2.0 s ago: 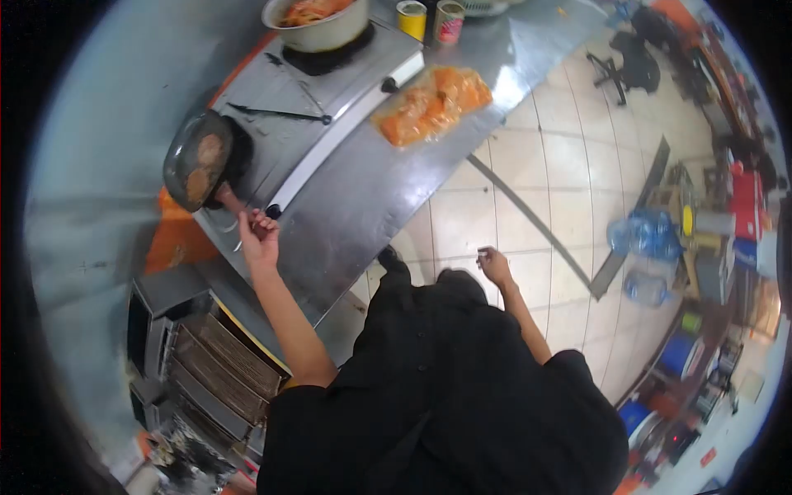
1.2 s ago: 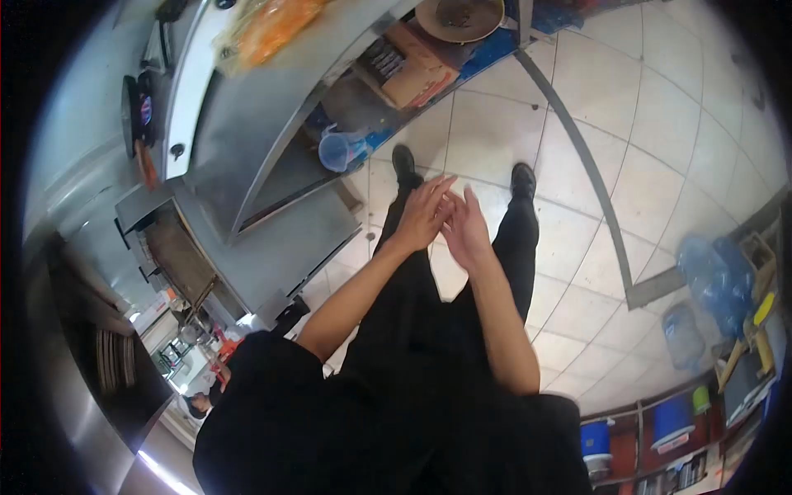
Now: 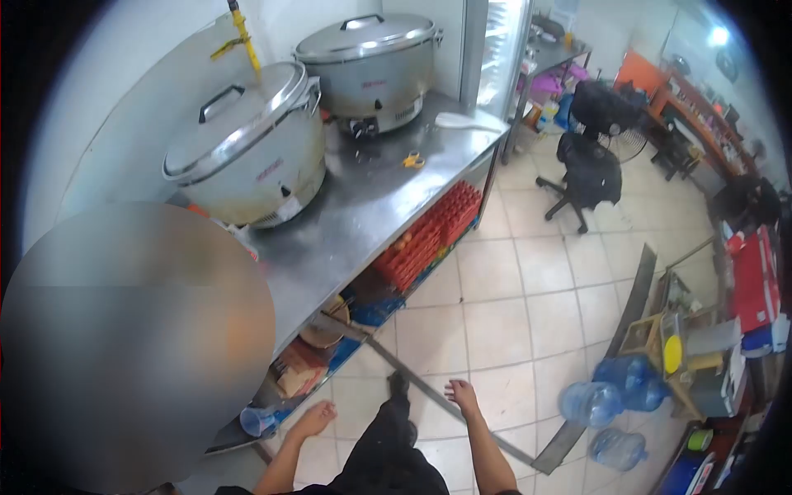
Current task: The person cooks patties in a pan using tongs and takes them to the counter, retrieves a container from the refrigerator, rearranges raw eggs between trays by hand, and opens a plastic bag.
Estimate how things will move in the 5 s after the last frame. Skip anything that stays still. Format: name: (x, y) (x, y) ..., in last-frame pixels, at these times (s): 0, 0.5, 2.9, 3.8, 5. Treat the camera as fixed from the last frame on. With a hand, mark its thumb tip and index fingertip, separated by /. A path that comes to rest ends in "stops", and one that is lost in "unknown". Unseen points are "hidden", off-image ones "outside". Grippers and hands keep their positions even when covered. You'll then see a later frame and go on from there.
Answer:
clear plastic pitcher of beaten egg: hidden hidden hidden (313, 214) (274, 251)
glass refrigerator door: (501, 56) (501, 56) hidden (480, 17) hidden
left hand: (335, 411)/(332, 405) (407, 262)/(412, 261) unknown
right hand: (451, 380)/(448, 380) (488, 58)/(491, 57) unknown

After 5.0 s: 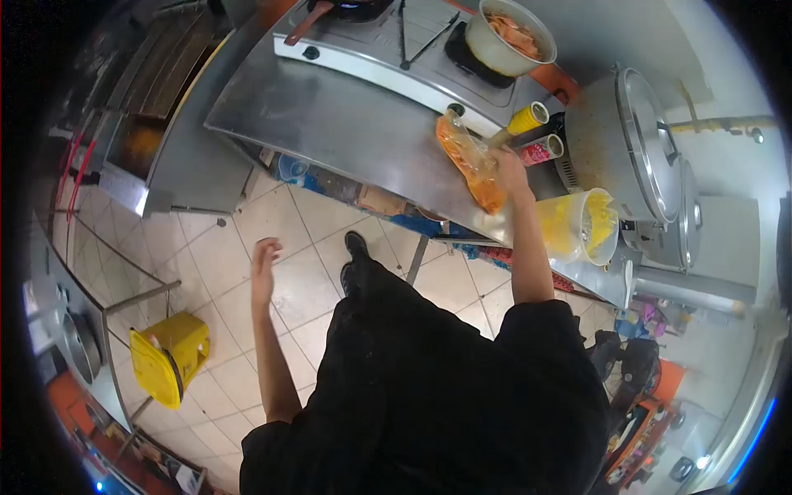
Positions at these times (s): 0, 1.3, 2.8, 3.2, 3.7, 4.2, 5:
clear plastic pitcher of beaten egg: (577, 226) (579, 229) (581, 246) stops
plastic bag of orange food: (471, 163) (603, 333) (630, 102) (584, 49) (521, 110) (520, 116) (518, 84)
left hand: (271, 249)/(277, 242) (559, 265)/(559, 240) (532, 141)/(535, 128) (524, 153)/(539, 131) (518, 165)/(526, 144) (594, 12)/outside (310, 72)/(308, 81)
right hand: (495, 162)/(486, 153) (635, 339)/(635, 333) (689, 65)/(680, 66) (611, 25)/(610, 21) (541, 70)/(543, 75) (544, 87)/(549, 85) (400, 61)/(413, 55)

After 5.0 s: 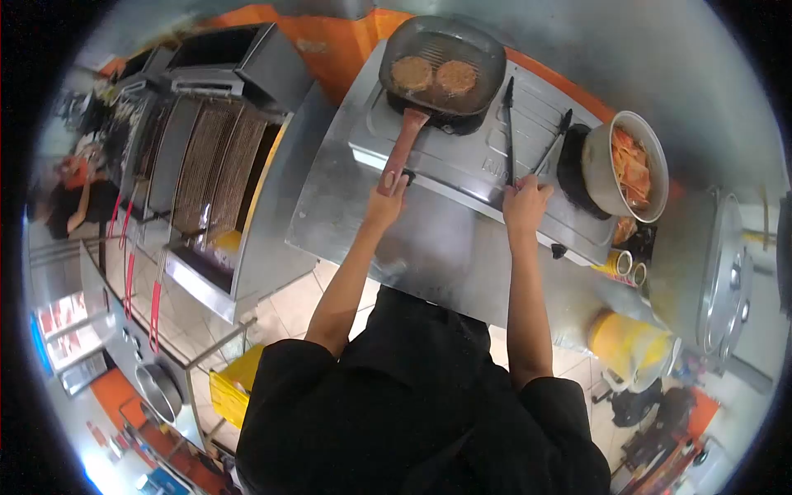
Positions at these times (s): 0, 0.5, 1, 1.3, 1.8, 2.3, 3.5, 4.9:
black-tipped metal tongs: (527, 142) (529, 143) (551, 131) (525, 85) (507, 105) (474, 92) (481, 112) (456, 62)
round meat patty: (455, 77) (455, 77) (455, 77) (455, 77) (445, 75) (427, 42) (455, 45) (455, 45)
round meat patty: (412, 73) (412, 73) (412, 73) (412, 73) (412, 73) (412, 73) (412, 73) (405, 27)
left hand: (403, 181)/(400, 187) (396, 179)/(389, 182) (411, 153)/(416, 165) (415, 157)/(415, 168) (415, 158)/(414, 171) stops
right hand: (510, 190)/(524, 183) (504, 179)/(540, 179) (535, 171)/(551, 177) (542, 135)/(548, 161) (548, 120)/(548, 156) (496, 118)/(490, 140) (503, 145)/(522, 165) (480, 81)/(473, 109)

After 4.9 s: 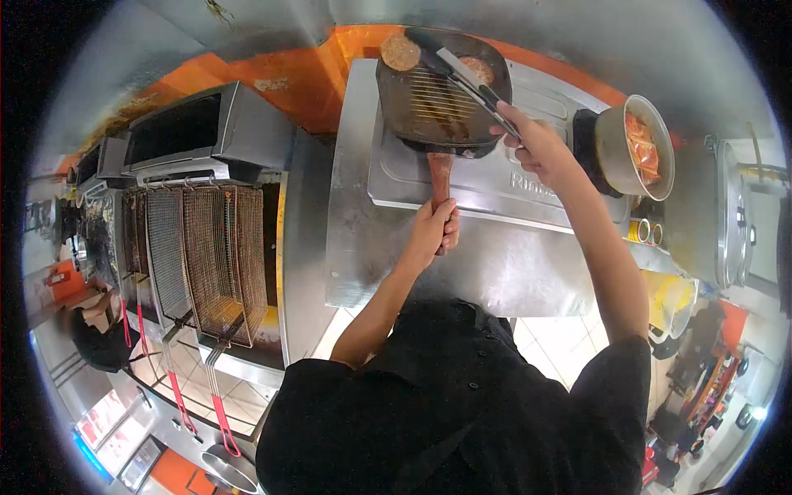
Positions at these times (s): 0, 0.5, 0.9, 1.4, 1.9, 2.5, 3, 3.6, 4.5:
square grill pan with brown handle: (443, 90) (440, 92) (440, 91) (442, 91) (442, 90) (452, 99) (529, 160) (604, 332) (646, 415)
black-tipped metal tongs: (468, 84) (440, 119) (424, 109) (492, 125) (507, 139) (536, 137) (589, 190) (611, 370) (639, 431)
round meat patty: (475, 71) (475, 71) (475, 71) (475, 71) (475, 71) (488, 76) (560, 127) (615, 360) (663, 416)
round meat patty: (400, 52) (396, 55) (412, 55) (437, 69) (437, 85) (437, 85) (437, 85) (586, 312) (650, 396)
left hand: (453, 202)/(453, 214) (455, 204)/(458, 217) (454, 206)/(457, 213) (453, 202)/(456, 213) (449, 195)/(450, 210) (456, 217)/(449, 236) (482, 282)/(472, 299) (528, 399)/(517, 406) (616, 426)/(611, 427)
right hand: (506, 107)/(499, 136) (470, 135)/(436, 168) (438, 140)/(418, 162) (511, 171)/(532, 170) (526, 184)/(555, 188) (569, 181)/(548, 209) (609, 249)/(589, 265) (606, 419)/(591, 421) (629, 452)/(619, 451)

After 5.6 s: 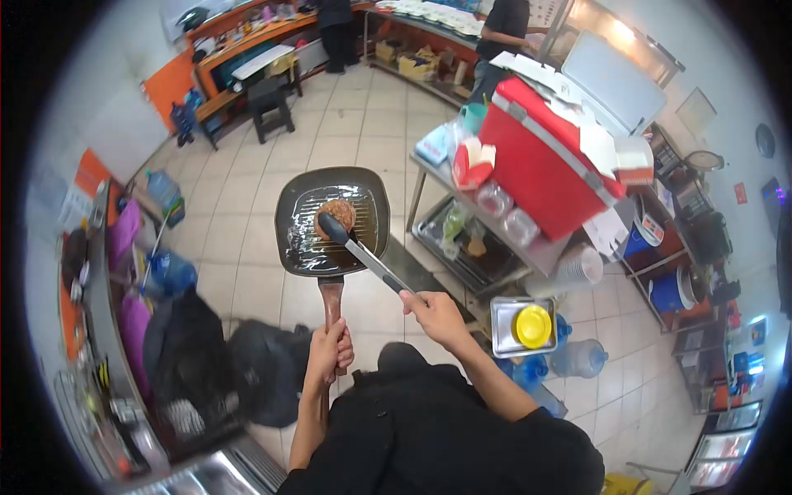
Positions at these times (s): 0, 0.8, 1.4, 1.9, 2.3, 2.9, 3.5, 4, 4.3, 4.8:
square grill pan with brown handle: (332, 223) (378, 40) (426, 26) (438, 26) (431, 29) (423, 30) (427, 33) (424, 34) (418, 35) (401, 64)
black-tipped metal tongs: (370, 260) (386, 48) (432, 30) (447, 26) (499, 37) (512, 52) (504, 49) (467, 40) (427, 35) (386, 62)
round meat patty: (335, 218) (382, 36) (432, 27) (446, 23) (508, 39) (515, 60) stops
round meat patty: (335, 224) (380, 43) (431, 33) (445, 28) (508, 42) (514, 61) stops
left hand: (342, 320)/(344, 336) (363, 64)/(359, 68) (408, 36)/(405, 38) (419, 32)/(416, 33) (413, 33)/(411, 33) (405, 33)/(402, 34) (406, 35)/(402, 36) (397, 36)/(393, 37) (387, 37)/(383, 38) (365, 57)/(360, 56)
right hand: (403, 295)/(412, 312) (392, 54)/(392, 67) (435, 34)/(432, 41) (450, 28)/(445, 32) (496, 39)/(491, 45) (512, 52)/(507, 56) (498, 49)/(496, 61) (456, 41)/(454, 49) (414, 36)/(414, 44) (365, 63)/(362, 69)

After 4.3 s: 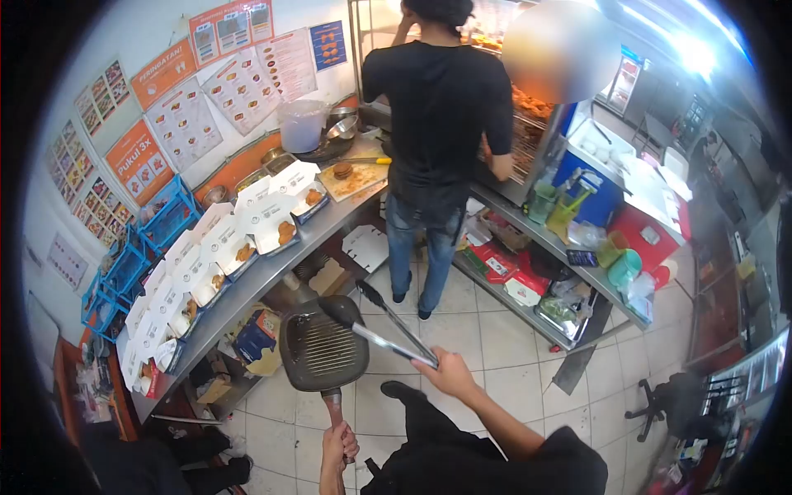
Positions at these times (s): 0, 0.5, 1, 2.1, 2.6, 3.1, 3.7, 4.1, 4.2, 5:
square grill pan with brown handle: (324, 345) (520, 389) (664, 374) (737, 292) (739, 254) (744, 234) (749, 245) (748, 252) stops
black-tipped metal tongs: (384, 329) (583, 419) (694, 391) (751, 296) (748, 258) (752, 234) (754, 251) (750, 258) (751, 255) (750, 251)
left hand: (341, 423)/(346, 434) (478, 458)/(472, 469) (623, 420)/(615, 428) (720, 303)/(719, 304) (726, 263)/(725, 263) (732, 239)/(731, 238) (740, 245)/(739, 244) (740, 250)/(738, 249) (740, 250)/(739, 250) (727, 248)/(729, 253)
right hand: (414, 363)/(431, 363) (558, 438)/(570, 435) (672, 424)/(673, 428) (740, 319)/(737, 328) (739, 278)/(737, 284) (742, 248)/(739, 253) (748, 262)/(745, 266) (742, 270)/(744, 274) (742, 266)/(745, 270) (730, 252)/(728, 251)

